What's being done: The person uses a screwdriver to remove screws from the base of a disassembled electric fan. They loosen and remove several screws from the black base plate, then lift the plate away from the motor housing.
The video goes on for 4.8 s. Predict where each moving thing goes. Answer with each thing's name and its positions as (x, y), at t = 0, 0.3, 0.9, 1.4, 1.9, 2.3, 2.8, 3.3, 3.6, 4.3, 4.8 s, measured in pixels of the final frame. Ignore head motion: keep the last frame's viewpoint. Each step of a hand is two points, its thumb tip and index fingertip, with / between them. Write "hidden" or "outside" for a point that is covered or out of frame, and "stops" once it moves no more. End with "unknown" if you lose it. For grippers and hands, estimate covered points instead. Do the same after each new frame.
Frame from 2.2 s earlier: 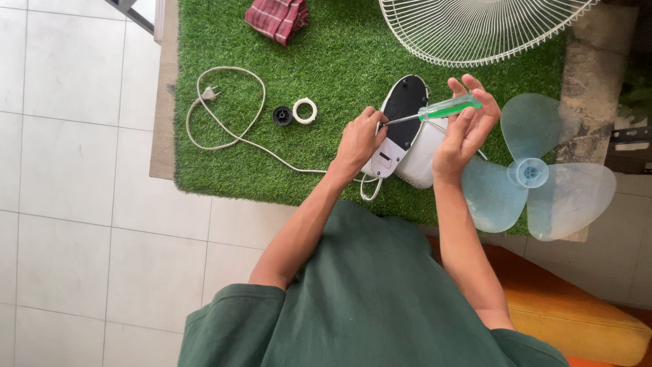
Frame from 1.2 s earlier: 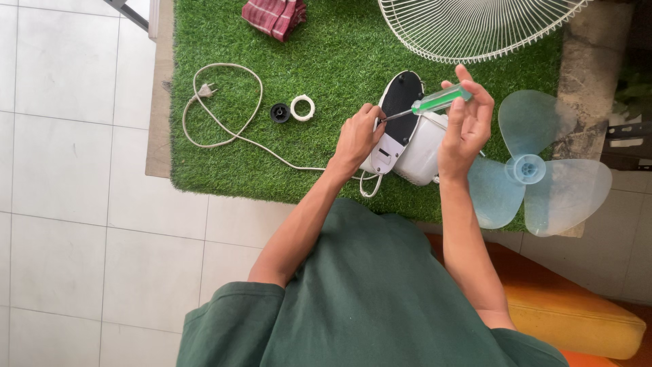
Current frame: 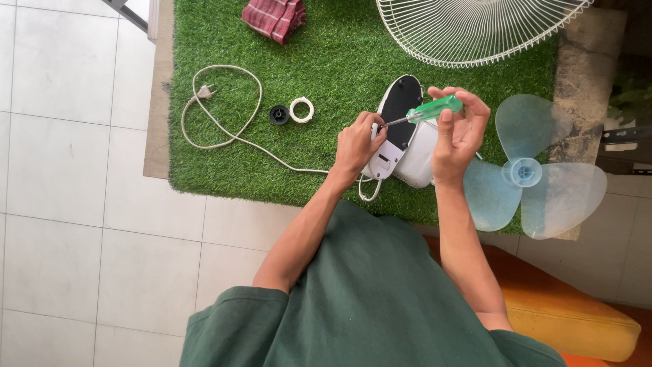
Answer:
green-handled screwdriver: (424, 112) (427, 109) (434, 114) (431, 117) (432, 116) (428, 118) (421, 118) (442, 122) (449, 139) (422, 156) (403, 135)
white fan base with black plate: (394, 124) (393, 125) (394, 125) (393, 125) (393, 123) (393, 123) (389, 116) (377, 117) stops
left hand: (385, 130)/(380, 125) (385, 129)/(380, 124) (385, 133)/(383, 126) (385, 131)/(381, 125) (383, 130)/(381, 122) (385, 128)/(382, 119) (382, 128)/(378, 123) (375, 123)/(368, 100) (370, 111)/(366, 104) (371, 105)/(370, 103) (366, 107)/(365, 101)
right hand: (443, 112)/(458, 93) (454, 108)/(460, 86) (464, 110)/(470, 95) (453, 111)/(471, 101) (457, 118)/(473, 99) (445, 121)/(460, 101) (436, 121)/(448, 102) (471, 125)/(487, 106) (479, 136)/(495, 116) (426, 135)/(416, 126) (385, 129)/(391, 126)

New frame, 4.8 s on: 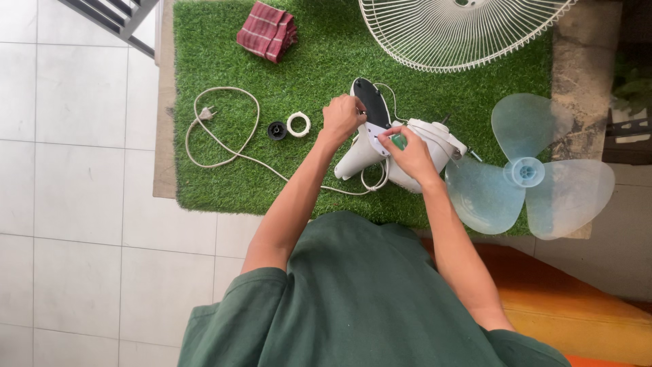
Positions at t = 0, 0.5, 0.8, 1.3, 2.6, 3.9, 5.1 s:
green-handled screwdriver: (399, 143) (385, 112) (383, 109) (385, 110) (382, 114) (382, 118) (404, 114)
left hand: (362, 118)/(361, 112) (367, 120)/(363, 113) (367, 124)/(363, 115) (368, 130)/(363, 116) (369, 131)/(360, 113) (370, 133)/(359, 115) (376, 132)/(350, 120)
right hand: (380, 138)/(387, 135) (367, 114)/(374, 113) (367, 118)/(373, 116) (371, 123)/(371, 116) (369, 125)/(370, 115) (367, 126)/(370, 117) (384, 118)/(385, 111)

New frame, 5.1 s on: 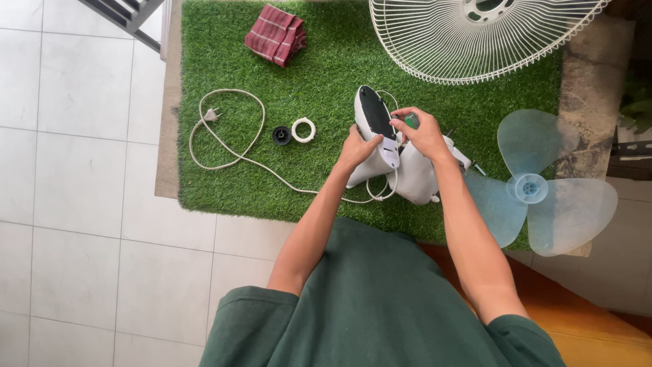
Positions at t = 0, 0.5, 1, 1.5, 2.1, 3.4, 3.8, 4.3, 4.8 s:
green-handled screwdriver: (412, 121) (437, 153) (407, 189) (386, 178) (373, 164) (358, 132) (398, 154) (406, 181) (395, 180)
white fan base with black plate: (375, 131) (380, 133) (342, 135) (311, 142) (320, 144) (318, 141) (332, 128) (351, 134) (350, 136)
left hand: (382, 137)/(356, 124) (363, 157)/(360, 128) (333, 154)/(329, 138) (306, 154)/(307, 143) (311, 156)/(312, 145) (310, 149)/(309, 143) (319, 137)/(319, 131) (338, 142)/(335, 135) (325, 143)/(336, 137)
right hand: (391, 124)/(393, 116) (413, 151)/(417, 143) (386, 190)/(388, 182) (368, 177)/(374, 170) (360, 163)/(365, 157) (352, 137)/(353, 128) (399, 131)/(398, 131) (411, 182)/(421, 181) (396, 182)/(407, 182)

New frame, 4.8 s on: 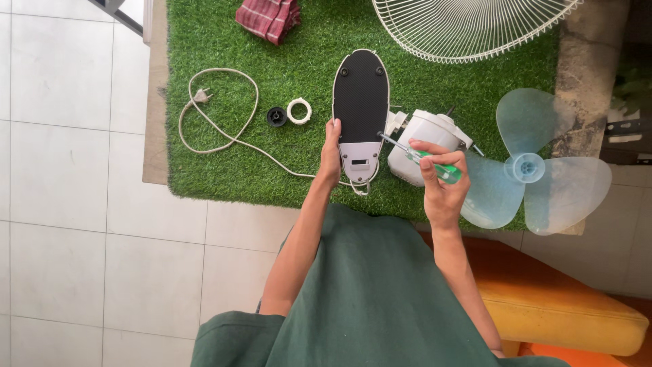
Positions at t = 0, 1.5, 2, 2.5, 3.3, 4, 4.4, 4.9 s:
green-handled screwdriver: (420, 158) (397, 152) (400, 150) (399, 152) (403, 148) (410, 143) stops
white fan base with black plate: (361, 115) (348, 112) (348, 112) (344, 112) (348, 111) (352, 116) stops
left hand: (335, 122)/(345, 116) (325, 121)/(333, 117) (328, 122)/(333, 118) (324, 122)/(331, 120) (356, 130)/(333, 119) (357, 135)/(335, 121) (361, 133)/(339, 118) (360, 133)/(339, 117)
right hand: (422, 160)/(432, 160) (386, 165)/(411, 151) (393, 162)/(413, 145) (398, 166)/(403, 146) (405, 164)/(422, 146) (436, 160)/(441, 138) (410, 165)/(423, 152) (433, 163)/(430, 146)

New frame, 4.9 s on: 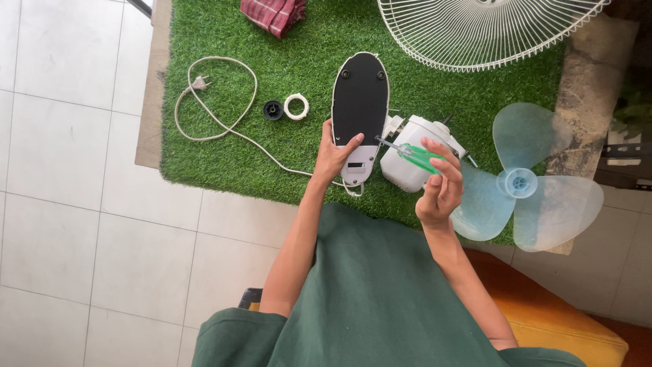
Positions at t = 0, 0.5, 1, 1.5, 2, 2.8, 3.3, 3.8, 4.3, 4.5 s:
left hand: (362, 136)/(342, 118) (360, 135)/(340, 118) (360, 135)/(339, 117) (361, 135)/(340, 117) (363, 140)/(339, 118) (380, 150)/(374, 126) (378, 147)/(377, 130) stops
right hand: (434, 175)/(433, 158) (410, 179)/(435, 164) (407, 181)/(423, 173) (422, 178)/(431, 159) (416, 179)/(436, 165) (416, 175)/(424, 169) (411, 172)/(434, 160) (433, 174)/(432, 155) (411, 178)/(432, 160) (418, 179)/(432, 165)

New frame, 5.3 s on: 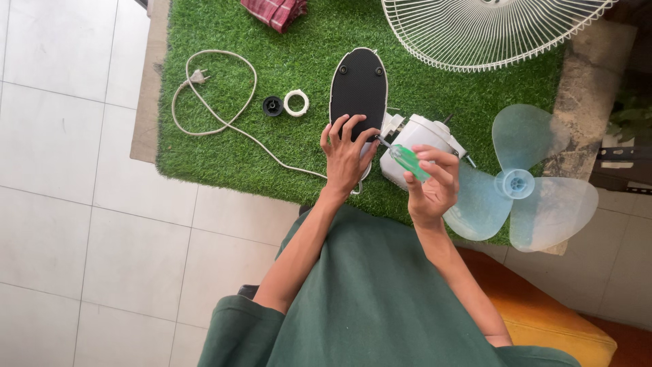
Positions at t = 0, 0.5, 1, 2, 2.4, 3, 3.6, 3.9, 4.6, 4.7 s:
green-handled screwdriver: (402, 156) (401, 161) (410, 158) (402, 166) (410, 153) (406, 136) (401, 142) (398, 143) (402, 141) (404, 140)
right hand: (403, 173)/(422, 161) (403, 178)/(421, 170) (421, 178)/(432, 159) (406, 186)/(423, 177) (430, 174)/(430, 150) (408, 146)/(430, 126) (399, 149)/(415, 139) (400, 152)/(414, 132) (403, 149)/(419, 129) (405, 149)/(428, 127)

